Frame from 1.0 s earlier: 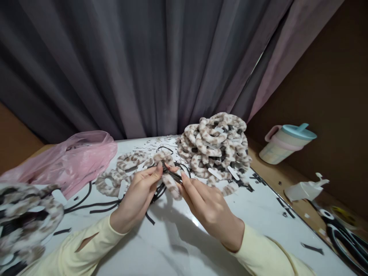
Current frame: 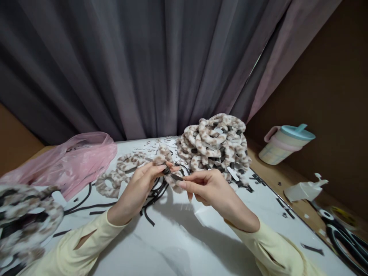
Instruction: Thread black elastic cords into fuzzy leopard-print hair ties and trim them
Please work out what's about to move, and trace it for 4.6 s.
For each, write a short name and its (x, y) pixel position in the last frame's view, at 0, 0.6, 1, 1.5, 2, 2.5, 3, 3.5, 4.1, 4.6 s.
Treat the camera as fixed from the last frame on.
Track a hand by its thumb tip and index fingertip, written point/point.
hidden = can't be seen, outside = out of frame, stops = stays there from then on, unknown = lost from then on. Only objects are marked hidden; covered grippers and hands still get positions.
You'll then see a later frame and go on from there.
fuzzy leopard-print hair tie: (169, 172) (165, 184) (167, 201) (178, 210) (180, 214) (189, 223) (190, 217) (191, 216) (191, 221) (196, 215)
pink thread snips: (182, 179) (199, 181) (224, 218) (218, 217) (230, 206) stops
left hand: (167, 164)/(173, 162) (165, 161)/(175, 168) (170, 209)/(180, 197) (176, 217)/(182, 225) (173, 211)/(180, 205) (170, 221)/(183, 211) (179, 213)/(190, 208) (180, 212)/(187, 211) (182, 218)/(192, 218) (184, 220)/(187, 229)
right hand: (178, 181)/(182, 193) (197, 185)/(205, 192) (224, 219)/(231, 225) (209, 219)/(202, 200) (188, 218)/(185, 213) (193, 215)/(190, 221) (197, 215)/(196, 226) (199, 215)/(196, 224) (200, 217)/(199, 230) (208, 231)/(194, 227)

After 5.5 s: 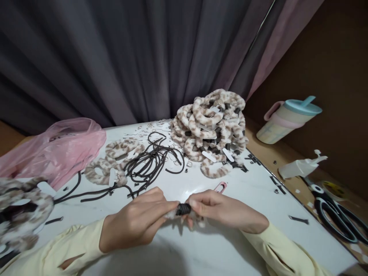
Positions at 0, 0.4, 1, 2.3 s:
fuzzy leopard-print hair tie: (185, 215) (184, 209) (179, 208) (175, 212)
left hand: (167, 211)/(182, 206) (169, 214)/(186, 209) (175, 214)/(177, 219) (148, 198)/(151, 198)
right hand: (189, 200)/(185, 224) (184, 207)/(188, 223) (196, 209)/(188, 216) (181, 198)/(190, 216)

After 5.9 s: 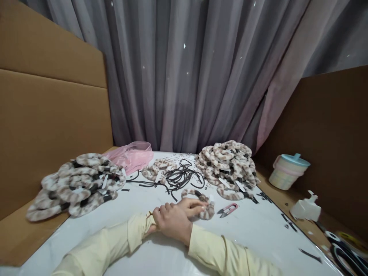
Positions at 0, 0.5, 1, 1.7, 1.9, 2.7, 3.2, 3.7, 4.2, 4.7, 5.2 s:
black elastic cord: (147, 182) (127, 191) (167, 180) (251, 212) (239, 222) (207, 206) (256, 230) (246, 224) (248, 228) (249, 229) (242, 223)
right hand: (154, 221)/(157, 215) (126, 188)/(128, 183) (146, 154)/(147, 154) (217, 178)/(217, 178) (213, 197)/(213, 200) (212, 200)/(208, 202) (203, 215)/(204, 207) (211, 210)/(207, 216) (214, 212)/(208, 211) (208, 208)/(207, 208) (215, 211)/(203, 209)

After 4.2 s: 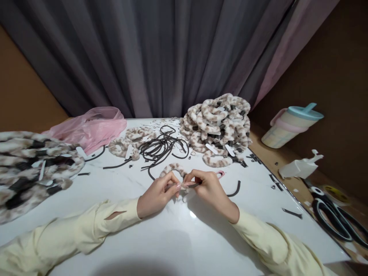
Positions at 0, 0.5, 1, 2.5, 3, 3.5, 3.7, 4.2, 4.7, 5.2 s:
fuzzy leopard-print hair tie: (174, 179) (175, 182) (176, 178) (174, 176) (172, 177) (174, 178) (173, 175) (173, 173) (168, 172) (156, 184)
black elastic cord: (233, 193) (235, 195) (228, 190) (224, 188) (222, 185) (223, 186) (228, 176) (217, 192) (218, 187) (201, 177)
left hand: (182, 184)/(179, 189) (182, 191)/(179, 190) (180, 178)/(174, 178) (178, 178)/(172, 187) (177, 182)/(173, 191) (179, 191)/(178, 197) (177, 185)/(176, 191) (177, 176)/(169, 185) (171, 167)/(161, 177) (166, 163)/(156, 171)
right hand: (195, 186)/(188, 187) (188, 183)/(187, 184) (196, 187)/(181, 186) (183, 187)/(181, 185) (185, 188)/(184, 194) (185, 191)/(187, 197) (186, 181)/(187, 175) (205, 155)/(198, 172) (193, 160)/(194, 169) (190, 147)/(183, 157)

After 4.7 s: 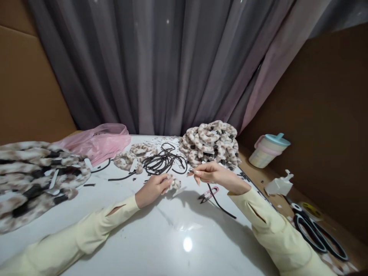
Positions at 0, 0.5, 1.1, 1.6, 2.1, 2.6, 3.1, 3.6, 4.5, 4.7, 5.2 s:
fuzzy leopard-print hair tie: (171, 184) (165, 191) (163, 190) (164, 192) (167, 193) (174, 187) (174, 186) (174, 187) (170, 191) (173, 185) (175, 190)
black elastic cord: (214, 196) (202, 185) (205, 194) (175, 184) (174, 185) (204, 203) (197, 191) (199, 193) (179, 182) (190, 185) (192, 190)
left hand: (174, 179)/(165, 189) (175, 174)/(165, 181) (173, 179)/(167, 184) (172, 181)/(170, 186) (174, 183)/(170, 186) (177, 185)/(168, 188) (177, 183)/(169, 185) (178, 185)/(169, 187) (178, 182)/(170, 184) (178, 184)/(168, 186) (171, 191)/(173, 193)
right hand: (194, 173)/(194, 181) (193, 162)/(188, 169) (184, 178)/(186, 187) (179, 180)/(175, 190) (183, 181)/(178, 189) (186, 176)/(179, 183) (181, 173)/(181, 177) (179, 180)/(177, 180) (181, 180)/(177, 186) (185, 179)/(176, 181) (180, 173)/(175, 176)

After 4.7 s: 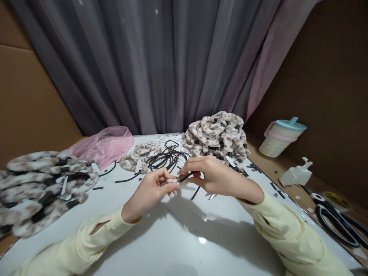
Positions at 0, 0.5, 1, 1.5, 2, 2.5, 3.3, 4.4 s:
fuzzy leopard-print hair tie: (177, 185) (179, 189) (172, 196) (167, 186) (175, 175) (178, 172) (177, 174) (183, 184)
black elastic cord: (195, 182) (198, 188) (182, 157) (172, 175) (176, 184) (178, 179) (177, 186) (187, 185)
left hand: (182, 183)/(172, 186) (175, 191)/(178, 192) (179, 176)/(177, 178) (168, 171)/(166, 168) (170, 174)/(167, 174) (169, 180)/(173, 184) (171, 180)/(175, 182) (177, 193)/(183, 193)
right hand: (189, 178)/(180, 180) (183, 171)/(178, 175) (184, 163)/(174, 154) (173, 180)/(170, 185) (177, 180)/(184, 189) (181, 179)/(181, 185) (179, 184)/(188, 195) (193, 190)/(196, 192)

